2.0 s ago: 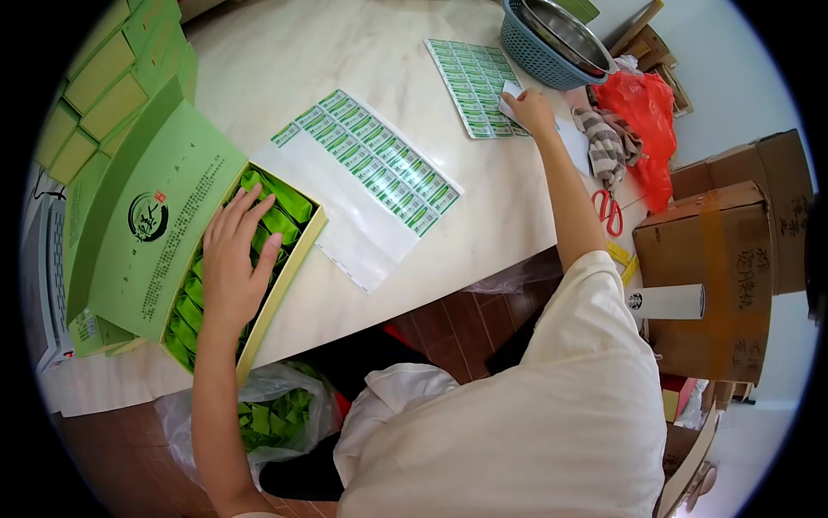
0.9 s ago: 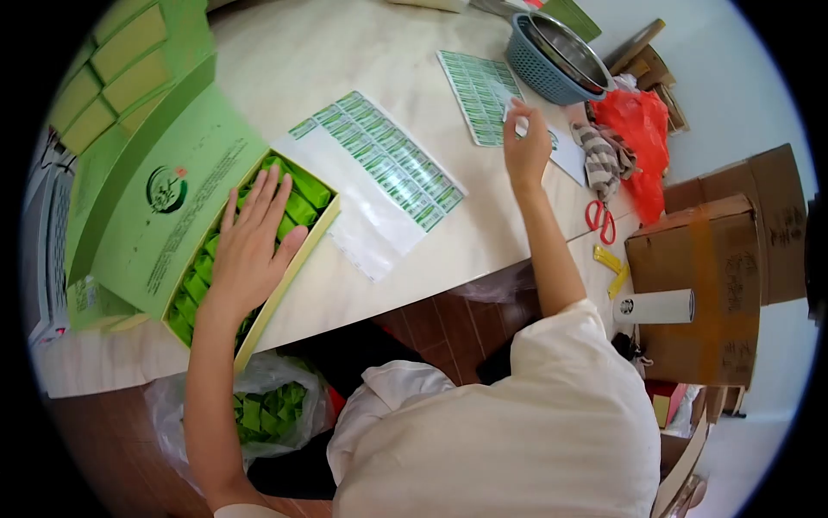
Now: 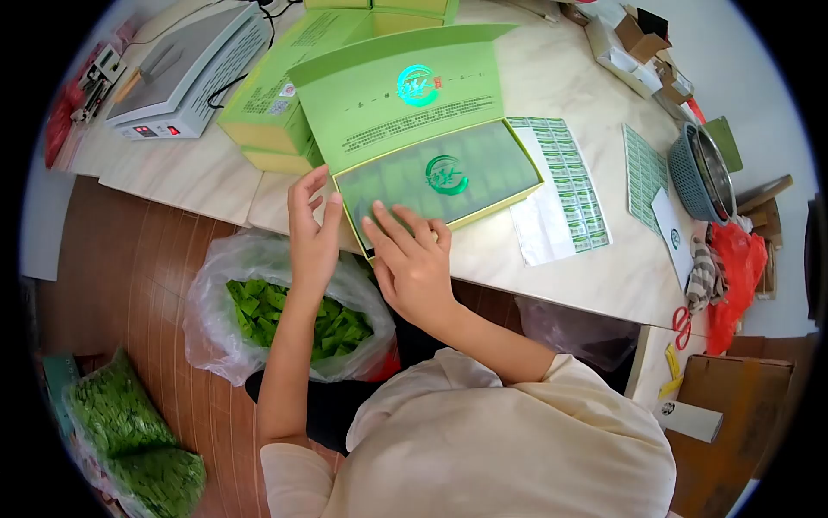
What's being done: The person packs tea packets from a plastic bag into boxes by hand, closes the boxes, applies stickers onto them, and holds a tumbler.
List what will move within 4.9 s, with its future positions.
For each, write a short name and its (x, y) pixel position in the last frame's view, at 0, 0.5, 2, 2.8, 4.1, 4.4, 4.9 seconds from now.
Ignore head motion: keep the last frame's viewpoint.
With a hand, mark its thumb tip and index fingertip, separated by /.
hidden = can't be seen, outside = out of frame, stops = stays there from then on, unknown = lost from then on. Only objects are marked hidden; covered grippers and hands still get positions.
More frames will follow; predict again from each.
green tea box with hinged lid: (417, 142) (427, 152) (401, 206) (406, 183) (407, 139) (400, 135) (389, 144)
small green sticker: (521, 122) (521, 122) (521, 122) (521, 122) (514, 117) (527, 101) (415, 163)
left hand: (333, 194)/(325, 172) (287, 128)/(288, 102) (313, 288)/(314, 254) (407, 268)/(383, 220) (447, 251)/(465, 238) (410, 201)/(412, 175) (398, 220)/(384, 190)
right hand: (383, 258)/(374, 220) (528, 210)/(520, 186) (428, 259)/(456, 212) (546, 155)/(560, 141) (513, 120)/(515, 109) (525, 106)/(528, 97) (410, 167)/(413, 154)

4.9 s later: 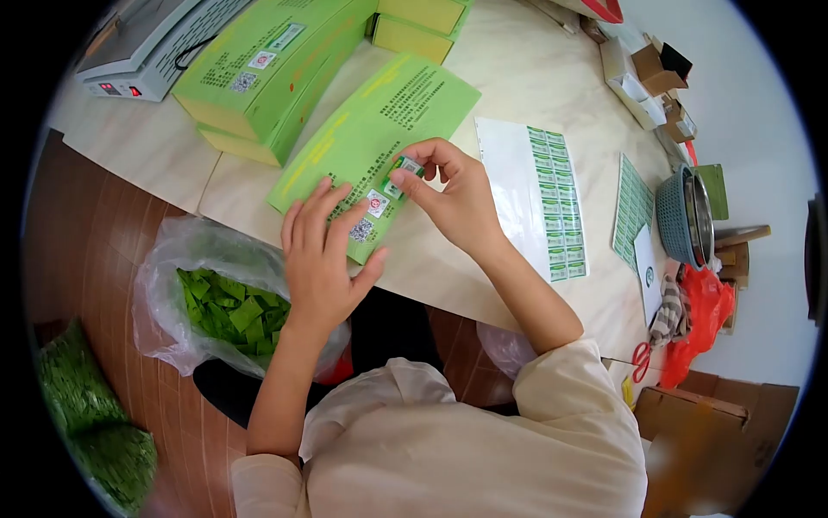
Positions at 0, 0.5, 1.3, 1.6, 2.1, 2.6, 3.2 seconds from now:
green tea box with hinged lid: (375, 145) (376, 145) (377, 145) (376, 142) (379, 131) (378, 151) (387, 118)
small green sticker: (404, 175) (398, 175) (397, 173) (396, 174) (407, 164) (392, 177) (443, 168)
left hand: (373, 242)/(361, 205) (378, 239)/(364, 202) (379, 236)/(366, 202) (378, 237)/(365, 202) (415, 234)/(400, 164) (327, 203)/(314, 153) (281, 309)/(245, 215)
right hand: (396, 180)/(403, 164) (390, 176)/(399, 162) (393, 181)/(401, 161) (390, 187)/(401, 158) (444, 137)/(454, 113) (443, 209)/(448, 183) (402, 311)/(479, 204)

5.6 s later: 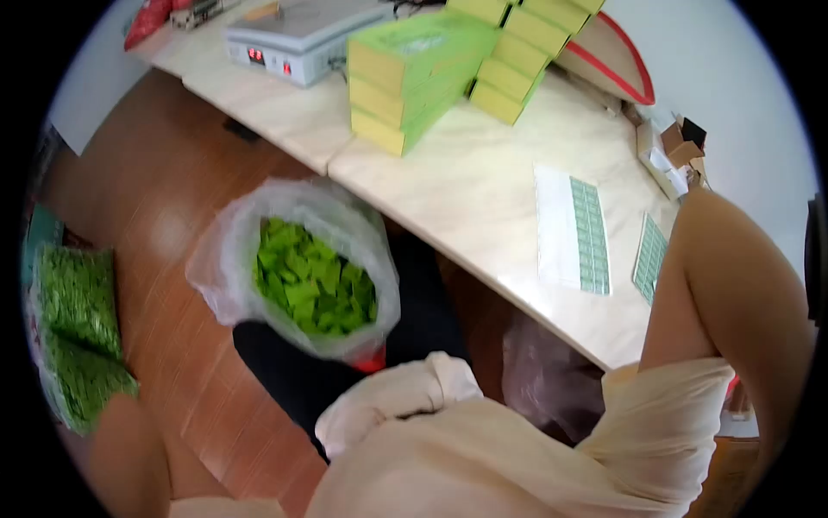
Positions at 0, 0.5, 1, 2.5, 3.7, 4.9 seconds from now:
partly used sticker sheet: (573, 233) (573, 233) (580, 260) hidden (656, 260) (656, 260)

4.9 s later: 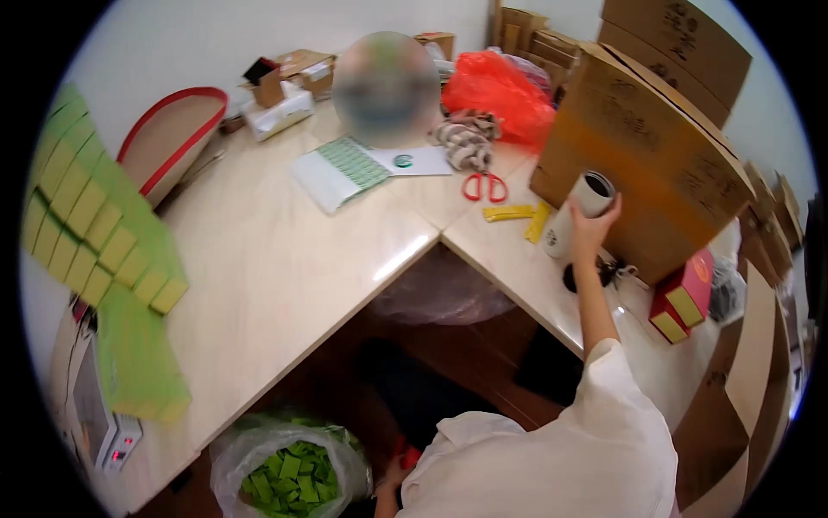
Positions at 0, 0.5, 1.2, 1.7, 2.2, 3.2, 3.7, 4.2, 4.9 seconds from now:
white tumbler: (577, 214) (541, 258) (384, 480) (381, 512) (379, 502) (365, 491) (362, 488) (374, 501) (380, 501)
left hand: (418, 464)/(405, 454) (390, 470)/(384, 471) (362, 517)/(352, 517) stops
right hand: (572, 198)/(615, 194) (551, 201)/(582, 178) outside/(242, 500) outside outside outside outside outside outside

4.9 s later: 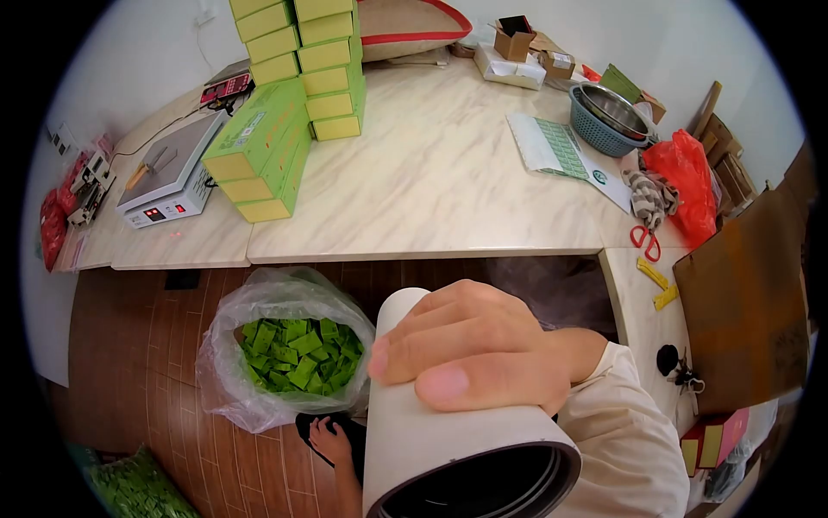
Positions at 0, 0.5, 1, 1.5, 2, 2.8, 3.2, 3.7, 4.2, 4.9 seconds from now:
white tumbler: (455, 414) (455, 407) (448, 410) (446, 405) (459, 386) (464, 399) (460, 401) (459, 400) (462, 399) (465, 391)
right hand: (442, 418)/(412, 383) (423, 424)/(407, 395) (433, 423)/(433, 414) (421, 444)/(432, 435) (461, 484)/(469, 471) (455, 444)/(456, 428) (451, 403)/(442, 382) (429, 434)/(442, 411) (445, 454)/(461, 436) (433, 468)/(472, 462)

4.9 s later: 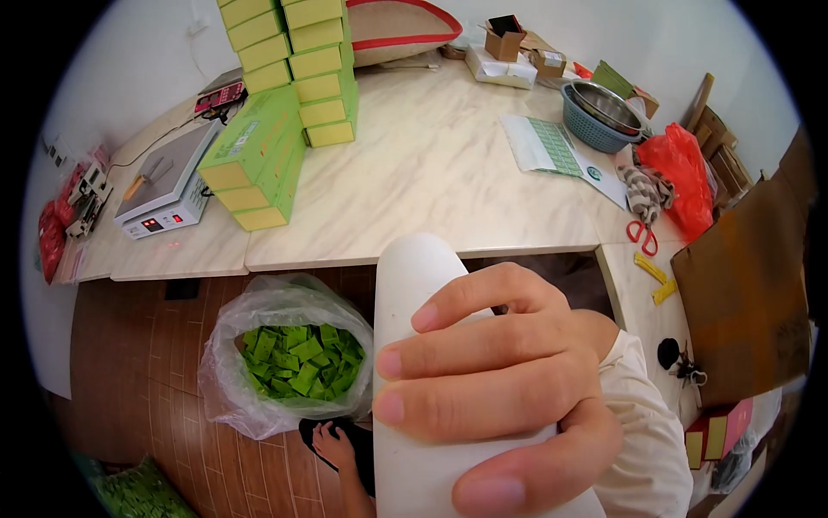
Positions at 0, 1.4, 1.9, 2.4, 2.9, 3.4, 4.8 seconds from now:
white tumbler: (455, 388) (453, 401) (451, 407) (454, 404) (451, 409) (447, 407) (453, 383)
right hand: (427, 466)/(463, 458) (444, 404)/(427, 396) (442, 412)/(430, 409) (445, 408)/(434, 404) (441, 411)/(427, 414) (422, 420)/(397, 400) (421, 453)/(411, 447)

